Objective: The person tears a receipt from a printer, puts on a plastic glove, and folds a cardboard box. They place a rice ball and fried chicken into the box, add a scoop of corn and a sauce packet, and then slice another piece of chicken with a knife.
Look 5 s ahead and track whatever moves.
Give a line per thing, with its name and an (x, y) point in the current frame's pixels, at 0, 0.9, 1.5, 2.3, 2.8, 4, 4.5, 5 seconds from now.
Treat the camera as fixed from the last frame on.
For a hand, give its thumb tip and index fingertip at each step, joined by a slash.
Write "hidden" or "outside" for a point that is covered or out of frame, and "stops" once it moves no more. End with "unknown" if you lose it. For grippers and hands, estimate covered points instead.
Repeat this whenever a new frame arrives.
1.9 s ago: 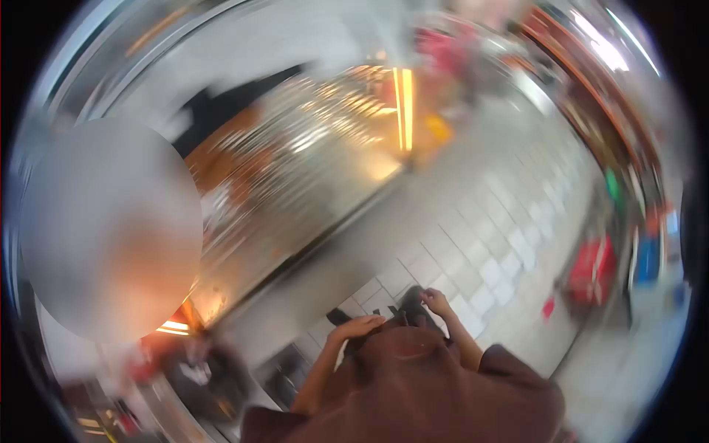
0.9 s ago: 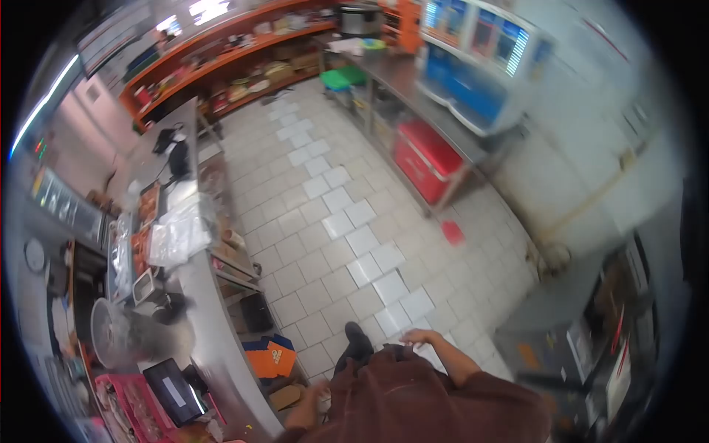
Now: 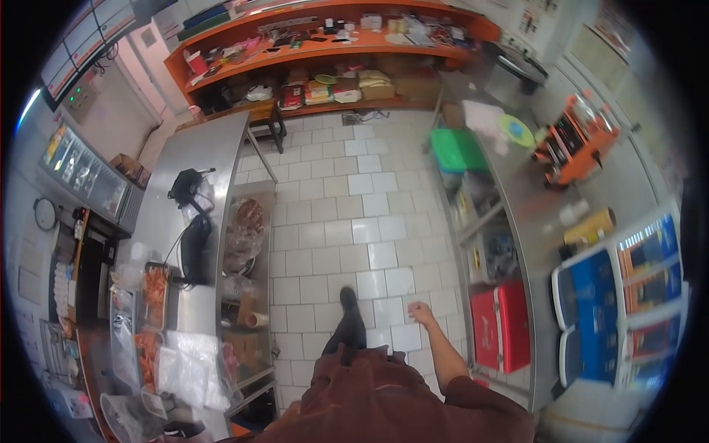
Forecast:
long white paper receipt: hidden hidden hidden (331, 42) (330, 44) (311, 43) stops
left hand: (313, 404)/(311, 401) (324, 131)/(324, 135) (307, 70)/(305, 69) (305, 57)/(299, 56) (305, 56)/(297, 54) (300, 47)/(299, 49) (313, 38)/(313, 40) (307, 40)/(307, 42)
right hand: (409, 307)/(408, 306) (395, 165)/(395, 169) (357, 92)/(357, 93) (341, 54)/(341, 56) (329, 42)/(330, 42) (318, 36)/(319, 36) (313, 39)/(314, 40) (319, 38)/(324, 37)

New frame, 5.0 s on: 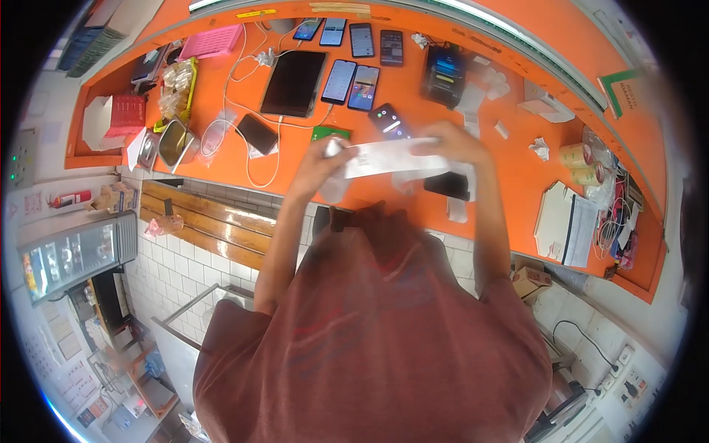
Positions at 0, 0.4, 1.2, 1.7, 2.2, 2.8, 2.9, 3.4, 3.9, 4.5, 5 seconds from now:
long white paper receipt: (388, 157) (383, 157) (390, 173) (394, 194) (440, 174) (442, 178) (451, 170) (455, 166) (445, 163) (437, 169) (459, 161)
left hand: (358, 153)/(353, 155) (314, 166)/(311, 170) (394, 156)/(389, 161) (395, 170)/(395, 172) (427, 181)/(423, 185) (463, 178)/(454, 166) (461, 179)/(452, 168) (454, 165)/(449, 161) (454, 148)/(448, 150) (428, 148)/(435, 149) (458, 168)/(454, 152)
right hand: (414, 150)/(436, 149) (446, 141)/(451, 139) (396, 163)/(402, 157) (410, 174)/(417, 183) (470, 137)/(470, 128) (475, 136)/(483, 125) (476, 155)/(482, 142) (469, 156)/(475, 141) (461, 159)/(457, 158) (466, 152)/(462, 152) (469, 134)/(472, 130)

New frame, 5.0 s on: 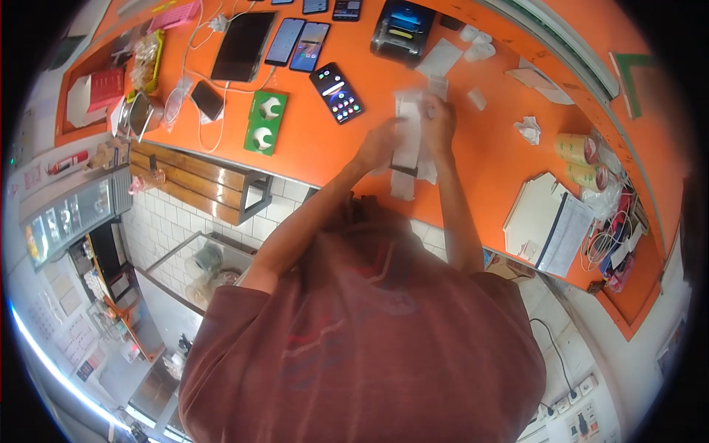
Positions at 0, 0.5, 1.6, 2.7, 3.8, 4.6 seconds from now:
long white paper receipt: (407, 133) (416, 132) (276, 327) (275, 414) (254, 438) (219, 441)
left hand: (404, 141)/(402, 122) (407, 145)/(403, 119) (283, 357)/(281, 350) (285, 428)/(284, 427) (260, 438)/(260, 436) (263, 432)/(264, 431)
right hand: (423, 101)/(429, 97) (417, 135)/(425, 117) (253, 328)/(253, 325) (260, 415)/(262, 415) outside outside

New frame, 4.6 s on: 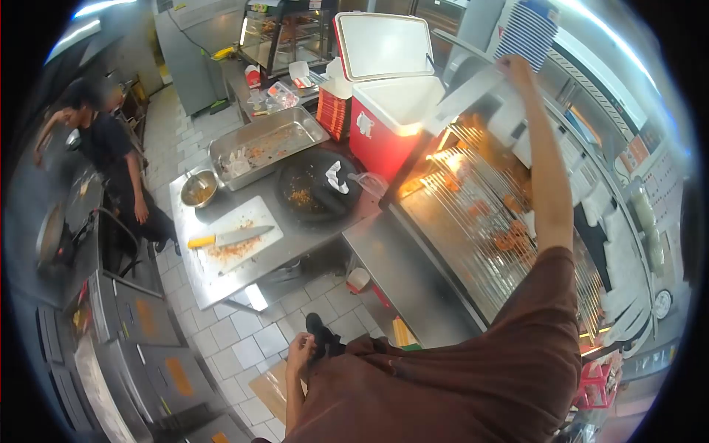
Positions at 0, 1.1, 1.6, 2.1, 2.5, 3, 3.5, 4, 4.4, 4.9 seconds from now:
long white paper receipt: (463, 97) (527, 146) (521, 167) stops
white and red cardboard box: hidden hidden hidden hidden hidden (448, 375) (445, 375) (439, 370) (416, 402) (467, 394)
left hand: (312, 337)/(313, 338) (378, 178)/(376, 176) (326, 130)/(347, 121) (334, 239)/(346, 229) (379, 299)/(373, 309) (375, 356)/(372, 352) (439, 372)/(441, 367) (433, 360)/(438, 357) (422, 381)/(424, 379) (388, 298)/(395, 293)
right hand: (495, 65)/(497, 62) (506, 72)/(502, 64) (452, 60)/(460, 48) (322, 221)/(330, 218) (328, 319)/(332, 321) (361, 381)/(359, 378) (436, 367)/(436, 362) (432, 360)/(435, 359) (391, 393)/(391, 392) (452, 413)/(456, 410)

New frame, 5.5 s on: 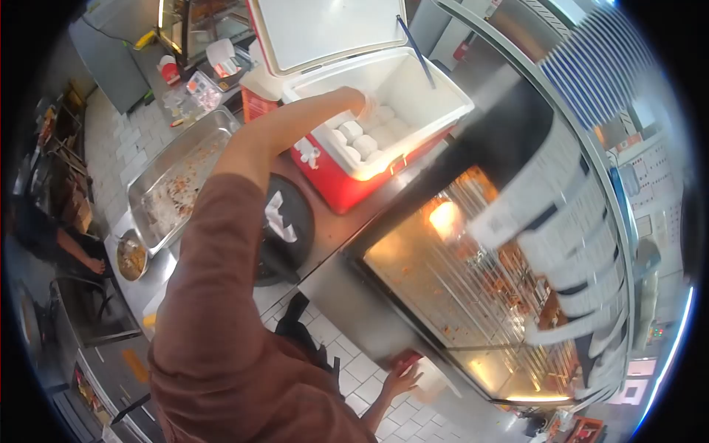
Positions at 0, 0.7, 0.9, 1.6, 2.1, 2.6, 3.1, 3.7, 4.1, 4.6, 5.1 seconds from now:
white and red cardboard box: (423, 374) (417, 343) (417, 344) (382, 442) (428, 365) hidden hidden hidden hidden (421, 364) (421, 364)
white wrapped rice ball: hidden (343, 158) (346, 157) (374, 323) hidden hidden hidden hidden hidden (414, 375) (414, 375)
fried chicken piece: hidden hidden hidden hidden hidden hidden outside outside hidden (313, 433) (425, 372)
left hand: (371, 121)/(369, 113) (362, 158)/(366, 149) (362, 152)/(368, 140) (361, 383)/(354, 358) (291, 420)/(284, 408) unknown
right hand: (400, 364)/(416, 362) (396, 342)/(409, 340) (399, 340)/(411, 340) (355, 383)/(365, 348) (420, 354)/(425, 348) (336, 359)/(338, 350) (198, 419)/(203, 418) (196, 416)/(200, 414) (200, 414)/(205, 413) (335, 406)/(335, 402) (397, 417)/(398, 414)

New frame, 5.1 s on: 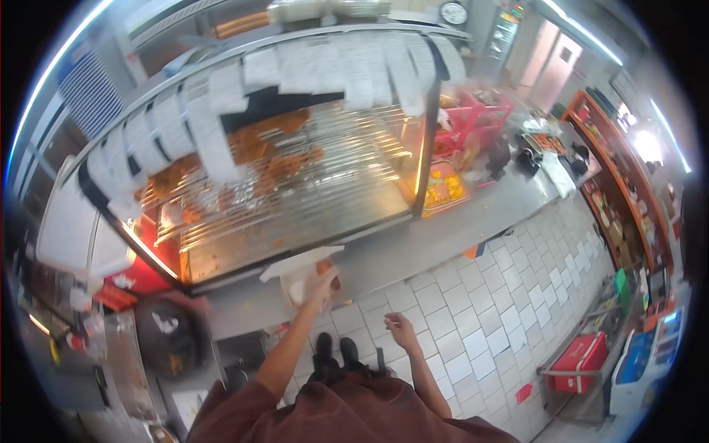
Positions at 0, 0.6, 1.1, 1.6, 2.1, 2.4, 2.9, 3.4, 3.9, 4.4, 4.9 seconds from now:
white and red cardboard box: (305, 277) (360, 272) (464, 227) (472, 215) stops
white wrapped rice ball: (297, 288) (350, 275) (457, 231) (466, 217) stops
fried chicken piece: (328, 274) (376, 266) (474, 224) (483, 211) (483, 211) (483, 211) (483, 211) (483, 211) (483, 211) hidden hidden
pale green plastic scoop: hidden (441, 168) (441, 168) (441, 168) (425, 179) (422, 175) (426, 180) (428, 196) (430, 176) (488, 194) (478, 179)
portion of yellow corn: hidden hidden hidden hidden hidden hidden hidden hidden (425, 179) (486, 198) (467, 190)
left hand: (331, 270)/(325, 270) (333, 290)/(325, 281) (446, 245)/(433, 244) (402, 227)/(403, 241) (439, 209)/(433, 209) (433, 213)/(420, 201) (433, 216)/(418, 200) (430, 213)/(416, 195) (435, 195)/(423, 183) (441, 206)/(439, 205) (450, 206)/(449, 209)
right hand: (386, 319)/(387, 316) (387, 268)/(388, 262) (481, 222)/(478, 225) (452, 239)/(449, 233) (431, 178)/(427, 174) (429, 177)/(425, 176) (433, 192)/(432, 190) (429, 195)/(434, 198) (439, 177)/(440, 183) (498, 204)/(496, 205) (488, 193)/(486, 190)

